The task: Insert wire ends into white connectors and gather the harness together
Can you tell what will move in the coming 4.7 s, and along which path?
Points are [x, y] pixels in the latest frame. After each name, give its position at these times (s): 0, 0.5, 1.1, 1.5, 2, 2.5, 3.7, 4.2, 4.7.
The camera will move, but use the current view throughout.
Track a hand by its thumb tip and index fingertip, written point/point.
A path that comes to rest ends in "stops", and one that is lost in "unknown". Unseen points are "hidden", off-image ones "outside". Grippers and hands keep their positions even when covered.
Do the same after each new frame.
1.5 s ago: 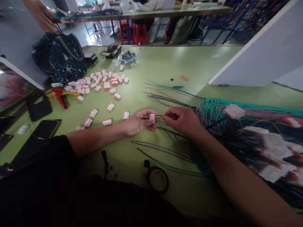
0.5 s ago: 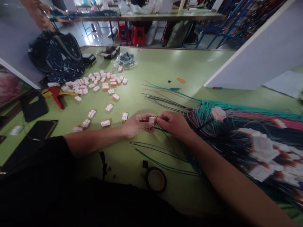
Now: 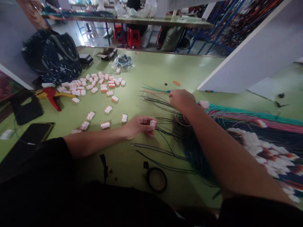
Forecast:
thin pink wire: [160, 95] [163, 99] [170, 95] [157, 111] [162, 119] [162, 120] hidden hidden hidden
thin teal wire: hidden hidden hidden hidden hidden hidden [183, 98] [181, 98] [170, 93]
right hand: [172, 99]/[169, 98] [167, 98]/[167, 97] [172, 94]/[170, 94] [157, 110]/[155, 108] [162, 120]/[161, 122] [162, 122]/[163, 124] [183, 92]/[180, 91] [183, 98]/[180, 99] [171, 95]/[169, 92]

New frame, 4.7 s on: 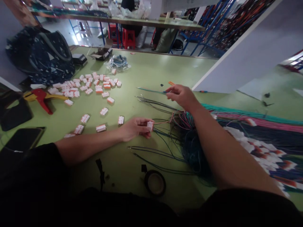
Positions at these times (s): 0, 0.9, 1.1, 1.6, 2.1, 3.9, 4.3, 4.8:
wire harness with bunched white connectors: [205, 112] [205, 112] [205, 112] [205, 112] [205, 112] [212, 117] [210, 121] [207, 122]
thin teal wire: [167, 93] [159, 124] [160, 124] [158, 125] [157, 129] hidden hidden hidden
left hand: [153, 129]/[154, 123] [152, 130]/[153, 124] [152, 130]/[153, 123] [152, 131]/[155, 124] [153, 134]/[158, 128] [196, 125]/[194, 129] [195, 132]/[192, 129] [189, 132]/[188, 131]
right hand: [168, 95]/[165, 92] [161, 124]/[160, 126] [161, 124]/[161, 126] [159, 126]/[159, 127] [157, 128]/[158, 131] [197, 123]/[189, 110] [198, 114]/[195, 114] [198, 111]/[197, 114]

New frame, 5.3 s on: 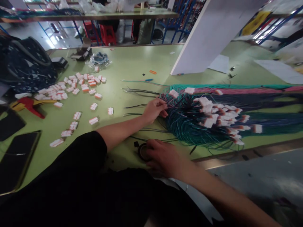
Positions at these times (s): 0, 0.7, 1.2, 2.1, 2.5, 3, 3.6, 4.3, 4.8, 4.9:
black tape roll: [159, 135] [175, 111] [174, 110] [166, 94] [177, 106] [175, 107] [173, 108] [168, 107] [154, 111] [161, 110]
wire harness with bunched white connectors: [174, 94] [177, 91] [178, 92] [181, 95] [187, 91] [178, 98] [187, 85] [164, 85] [174, 100] [172, 92]
left hand: [167, 105]/[165, 104] [170, 104]/[168, 103] [171, 101]/[168, 104] [174, 104]/[172, 102] [177, 102]/[172, 98] [174, 102]/[168, 99] [183, 116]/[173, 99] [169, 98]/[163, 101] [166, 100]/[164, 99] [166, 100]/[164, 97]

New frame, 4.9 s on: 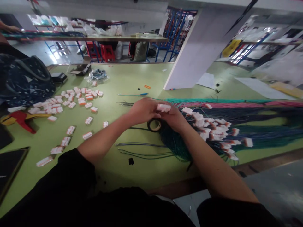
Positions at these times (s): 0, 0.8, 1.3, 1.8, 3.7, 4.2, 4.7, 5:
black tape roll: [154, 124] [161, 130] hidden hidden hidden [101, 170] stops
wire harness with bunched white connectors: [163, 108] [153, 102] [154, 105] [151, 103] hidden [180, 109] stops
left hand: [158, 115]/[156, 112] [161, 114]/[158, 116] [162, 119]/[159, 120] [157, 113]/[156, 117] unknown
right hand: [156, 112]/[155, 107] [155, 127]/[156, 126] [164, 117]/[163, 116] [162, 121]/[163, 128] [133, 131]/[130, 127] [146, 111]/[145, 109] unknown

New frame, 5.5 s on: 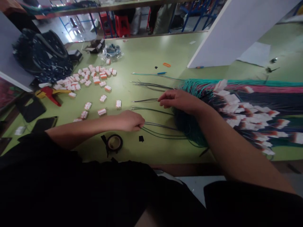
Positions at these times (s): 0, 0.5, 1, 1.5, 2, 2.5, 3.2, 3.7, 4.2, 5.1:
white connector: [118, 104] [121, 103] [123, 101] [145, 96] [153, 94] [154, 95] [152, 97] [153, 97] [142, 127] [141, 116]
thin black wire: [154, 100] [156, 107] [154, 98] [156, 99] [159, 102] [159, 101] [157, 103] [158, 103] hidden hidden
left hand: [138, 127]/[138, 129] [150, 106]/[151, 105] [124, 104]/[124, 103] [145, 95]/[146, 95] [152, 96]/[152, 94] [156, 97]/[154, 95] [154, 100]/[153, 98] [157, 98]/[153, 97] [144, 130]/[143, 128] [144, 122]/[145, 119]
right hand: [159, 104]/[159, 102] [155, 115]/[151, 112] [158, 98]/[157, 96] [157, 100]/[158, 102] [161, 102]/[162, 105] [160, 104]/[160, 106] [156, 105]/[156, 110] [157, 103]/[157, 106] [156, 120]/[153, 122] [149, 107]/[145, 106]

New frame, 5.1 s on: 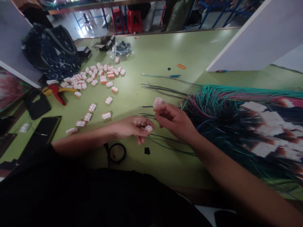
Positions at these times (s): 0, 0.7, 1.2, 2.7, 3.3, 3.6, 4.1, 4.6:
white connector: [149, 129] [149, 125] [149, 123] [145, 123] stops
thin dark green wire: [155, 117] [161, 121] [159, 127] [155, 125] hidden hidden hidden hidden
thin dark green wire: hidden hidden hidden [155, 114] [155, 125] [154, 125] [152, 125] [151, 126]
left hand: [151, 134]/[152, 130] [152, 126]/[152, 120] [152, 125]/[151, 119] [148, 126]/[147, 120] [147, 124]/[146, 117] [148, 123]/[146, 118] [148, 124]/[145, 119] [150, 126]/[146, 121]
right hand: [158, 117]/[154, 115] [162, 121]/[162, 125] [162, 124]/[163, 130] [157, 113]/[154, 116] [157, 124]/[157, 127] [156, 125]/[157, 129] [154, 125]/[155, 129] [151, 127]/[152, 132]

